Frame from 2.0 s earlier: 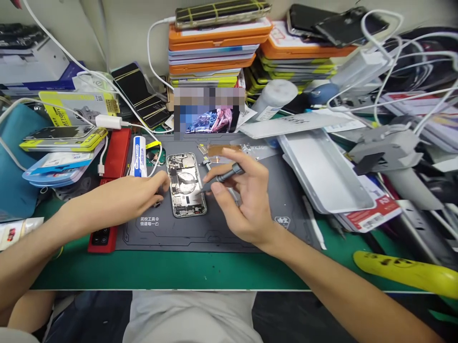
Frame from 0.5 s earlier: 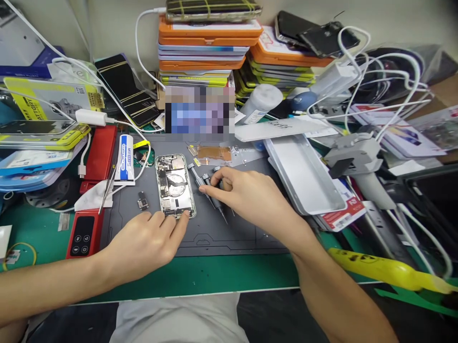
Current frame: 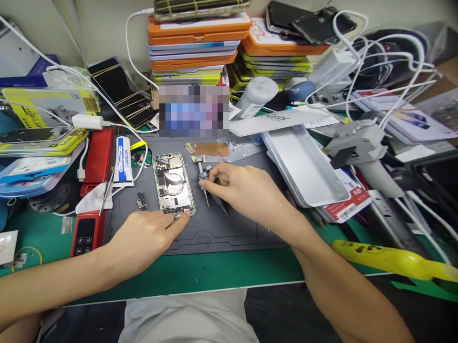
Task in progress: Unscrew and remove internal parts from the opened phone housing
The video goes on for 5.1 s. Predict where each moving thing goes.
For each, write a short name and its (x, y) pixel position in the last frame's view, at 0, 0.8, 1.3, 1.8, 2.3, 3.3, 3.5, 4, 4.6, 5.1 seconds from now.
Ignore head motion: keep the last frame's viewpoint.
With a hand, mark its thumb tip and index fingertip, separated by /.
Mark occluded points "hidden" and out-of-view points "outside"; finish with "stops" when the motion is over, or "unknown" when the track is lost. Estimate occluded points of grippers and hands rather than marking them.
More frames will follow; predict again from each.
grey precision screwdriver with silver cap: (210, 176) (217, 168) (206, 178) (209, 181) (207, 185) (207, 179) (191, 186) (175, 192) (168, 196) (166, 195)
left hand: (162, 223)/(186, 214) (170, 218)/(183, 215) (164, 188)/(158, 195) (162, 183)/(154, 189) (192, 242)/(171, 250) (186, 237)/(191, 214) (188, 238)/(190, 216) (184, 235)/(177, 237) (144, 211)/(134, 219) (139, 201)/(132, 196)
right hand: (203, 181)/(215, 189) (206, 165)/(206, 166) (200, 181)/(186, 160) (200, 189)/(204, 163) (201, 192)/(198, 168) (199, 189)/(210, 157) (187, 196)/(191, 166) (175, 200)/(168, 176) (172, 200)/(150, 184) (176, 202)/(159, 180)

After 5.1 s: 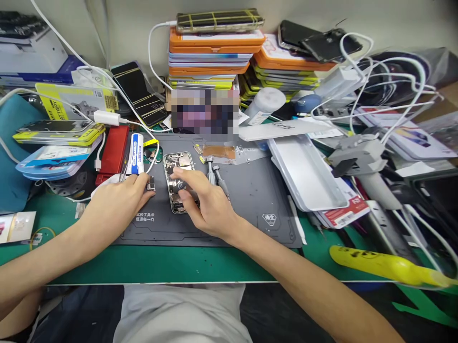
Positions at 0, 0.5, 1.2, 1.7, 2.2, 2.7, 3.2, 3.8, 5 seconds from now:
grey precision screwdriver with silver cap: (178, 185) (182, 183) (202, 179) (194, 176) (191, 177) (186, 179) (188, 182) (188, 181) (184, 183)
left hand: (148, 192)/(142, 187) (164, 196)/(162, 188) (163, 202)/(162, 202) (164, 203)/(163, 202) (163, 200)/(160, 201) (166, 191)/(163, 192) (167, 195)/(164, 196) stops
right hand: (185, 193)/(175, 168) (183, 193)/(184, 163) (194, 189)/(211, 156) (191, 187)/(201, 158) (187, 189)/(194, 159) (187, 189)/(185, 161) (190, 192)/(186, 165) (186, 194)/(192, 163) (191, 193)/(186, 166)

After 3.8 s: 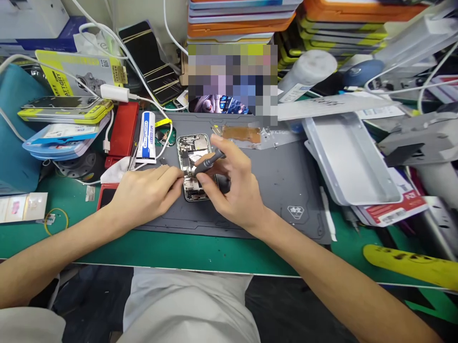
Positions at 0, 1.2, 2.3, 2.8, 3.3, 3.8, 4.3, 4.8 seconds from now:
grey precision screwdriver with silver cap: (207, 164) (202, 166) (214, 162) (220, 157) stops
right hand: (202, 179)/(215, 140) (208, 179)/(208, 145) (207, 176)/(227, 136) (211, 170)/(233, 128) (212, 174)/(234, 132) stops

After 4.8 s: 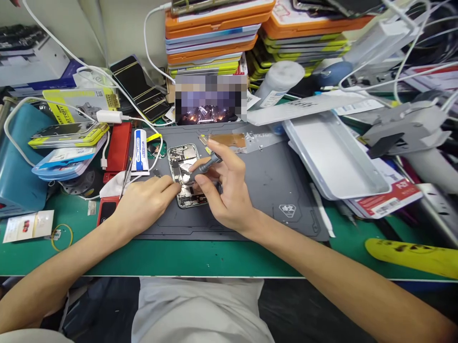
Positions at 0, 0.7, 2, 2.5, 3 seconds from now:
right hand: (199, 182)/(209, 144) (198, 179)/(207, 142) (196, 180)/(198, 146) (196, 180)/(200, 144) (199, 179)/(208, 143)

